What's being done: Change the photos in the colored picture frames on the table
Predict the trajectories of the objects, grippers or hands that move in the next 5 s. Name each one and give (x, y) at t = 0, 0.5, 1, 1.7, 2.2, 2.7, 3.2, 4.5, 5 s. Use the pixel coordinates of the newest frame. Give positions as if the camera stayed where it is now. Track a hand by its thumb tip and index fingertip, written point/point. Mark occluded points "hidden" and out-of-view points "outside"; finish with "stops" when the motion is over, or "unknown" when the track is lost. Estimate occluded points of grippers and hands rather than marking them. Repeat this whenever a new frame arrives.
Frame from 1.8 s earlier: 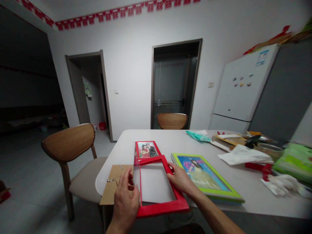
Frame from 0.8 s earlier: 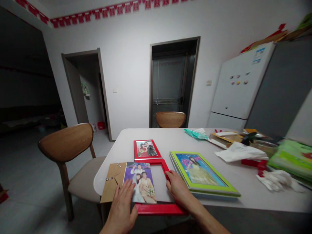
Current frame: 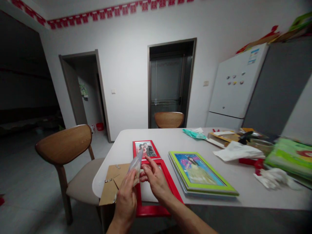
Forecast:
larger red picture frame: (160, 185) (160, 185) (160, 185) (160, 185) (160, 185) (160, 185) (154, 189) (154, 186) (153, 184)
purple portrait photo with cream back: (136, 166) (151, 176) (156, 184) (157, 183) (154, 186) (157, 184) hidden hidden hidden
larger brown backing board: (113, 183) (113, 183) (113, 183) (113, 183) (113, 183) (116, 181) (142, 181) (151, 183) (151, 183)
left hand: (134, 187)/(136, 172) (136, 181)/(133, 171) (147, 207)/(146, 189) (148, 205)/(152, 196) (143, 210)/(145, 193) (110, 202)/(112, 188) (145, 204)/(146, 189) (150, 218)/(149, 202) (150, 216)/(148, 198)
right hand: (144, 168)/(145, 157) (163, 171)/(164, 159) (165, 173)/(158, 164) (167, 172)/(162, 166) (160, 179)/(159, 175) (122, 201)/(124, 187) (164, 195)/(158, 185) (164, 197)/(159, 192) (161, 211)/(156, 206)

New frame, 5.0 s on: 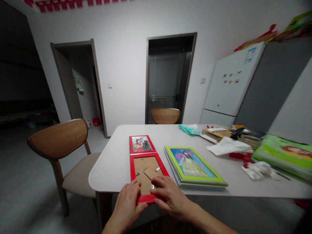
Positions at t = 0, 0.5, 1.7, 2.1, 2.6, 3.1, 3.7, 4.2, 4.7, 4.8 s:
larger red picture frame: (149, 177) (150, 177) (149, 179) (148, 180) (147, 180) (150, 181) (164, 163) (194, 161) stops
purple portrait photo with cream back: hidden hidden hidden hidden hidden hidden (165, 156) (193, 159) stops
larger brown backing board: (148, 174) (149, 174) (147, 176) (147, 177) (146, 179) (148, 179) (149, 153) hidden hidden hidden
left hand: (145, 206)/(143, 190) (146, 205)/(142, 185) (144, 207)/(141, 188) (144, 208)/(141, 185) (145, 210)/(140, 187) (151, 216)/(149, 191) (172, 183)/(160, 171) (186, 176)/(183, 173) (164, 176)/(160, 167) (154, 175)/(151, 166)
right hand: (155, 201)/(151, 197) (158, 172)/(157, 173) (137, 174)/(137, 179) (136, 174)/(135, 174) (141, 160)/(143, 162) (147, 156)/(145, 158) (171, 164)/(166, 158) (202, 154)/(196, 149) (172, 154)/(168, 149) (156, 159)/(152, 152)

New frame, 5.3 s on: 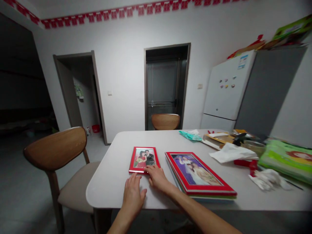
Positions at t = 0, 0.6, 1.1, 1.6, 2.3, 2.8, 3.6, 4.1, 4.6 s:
smaller red picture frame: (145, 159) (148, 180) (132, 179) (141, 186) (144, 186) (144, 188) (145, 189) stops
photo of couple in red dress and dark suit, with white backing: (145, 158) (148, 178) hidden hidden hidden hidden hidden hidden hidden
smaller brown backing board: hidden hidden (132, 177) (139, 185) (142, 187) (142, 188) (142, 189) (142, 190) (145, 183)
left hand: (143, 191)/(141, 177) (153, 206)/(151, 187) (127, 195)/(115, 182) (136, 211)/(134, 195) (139, 215)/(139, 205) (140, 215)/(138, 197) (143, 219)/(141, 205) (144, 218)/(142, 208) (138, 199)/(135, 185)
right hand: (151, 180)/(144, 171) (168, 179)/(164, 169) (143, 191)/(139, 182) (149, 199)/(143, 192) (155, 179)/(152, 181) (150, 176)/(149, 178) (141, 171)/(142, 171) (143, 175)/(142, 169) (150, 184)/(146, 176)

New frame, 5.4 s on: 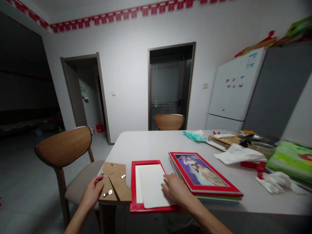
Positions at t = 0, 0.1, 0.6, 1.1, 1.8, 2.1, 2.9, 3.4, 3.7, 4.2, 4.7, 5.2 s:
photo of couple in red dress and dark suit, with white backing: (152, 185) (149, 185) (147, 182) (150, 182) (131, 174) (136, 183) (138, 182) (128, 166) (146, 174) (154, 181) stops
left hand: (104, 182)/(104, 178) (103, 183)/(103, 177) (151, 213)/(148, 194) (151, 203)/(148, 190) (126, 181)/(123, 168) (124, 196)/(122, 186) (137, 205)/(138, 185) (125, 178)/(124, 168) (136, 181)/(132, 173) (144, 201)/(143, 185) (145, 203)/(147, 193) (104, 202)/(104, 190)
right hand: (164, 184)/(164, 180) (161, 185)/(162, 183) (155, 189)/(156, 188) (165, 177)/(162, 167) (167, 176)/(163, 164) (169, 181)/(165, 173) (149, 182)/(146, 170) (142, 174)/(140, 168) (156, 173)/(154, 164) (164, 173)/(159, 167) (160, 174)/(161, 168) (121, 201)/(123, 187)

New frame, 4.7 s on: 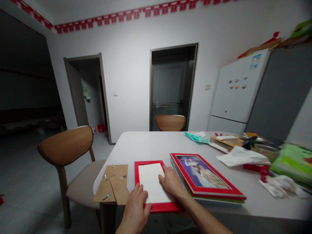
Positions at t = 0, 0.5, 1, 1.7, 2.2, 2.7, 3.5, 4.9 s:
smaller red picture frame: (156, 186) (156, 186) (156, 186) (151, 183) (150, 183) (149, 183) (151, 186) (150, 190)
smaller brown backing board: (112, 183) (113, 183) (117, 178) (151, 180) (149, 180) (148, 181) (149, 184) (147, 189)
left hand: (146, 204)/(148, 194) (105, 201)/(105, 189) (111, 194)/(112, 185) (146, 199)/(149, 193) (146, 210)/(146, 192) (145, 211)/(143, 190) (146, 217)/(145, 194) (154, 226)/(153, 203)
right hand: (161, 174)/(163, 169) (122, 200)/(124, 187) (127, 194)/(126, 178) (163, 197)/(157, 188) (153, 200)/(148, 196) (156, 189)/(151, 184) (146, 181)/(144, 182) (149, 164)/(147, 166)

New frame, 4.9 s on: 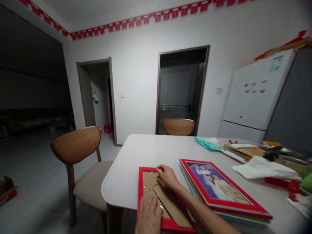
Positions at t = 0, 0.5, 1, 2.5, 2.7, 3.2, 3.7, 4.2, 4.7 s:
smaller red picture frame: (162, 197) (155, 171) (153, 187) (223, 175) (216, 176) (214, 179) (217, 169) (222, 163) (218, 175)
photo of couple in red dress and dark suit, with white backing: hidden hidden (152, 184) (222, 173) (215, 174) (213, 177) (215, 167) (221, 160) (216, 172)
smaller brown backing board: (160, 196) hidden hidden hidden hidden hidden hidden (207, 182) hidden
left hand: outside/(162, 211) (158, 192)/(155, 186) (140, 200)/(134, 190) (215, 194)/(202, 178) (221, 208)/(199, 179) (211, 206)/(190, 178) (211, 202)/(193, 177) (208, 200)/(190, 177) (205, 197)/(196, 177)
right hand: (158, 169)/(155, 171) (164, 184)/(163, 178) (169, 192)/(164, 184) (248, 182)/(244, 180) (249, 191)/(240, 189) (245, 195)/(238, 189) (244, 181)/(241, 169) (259, 180)/(254, 168) (249, 186)/(243, 173)

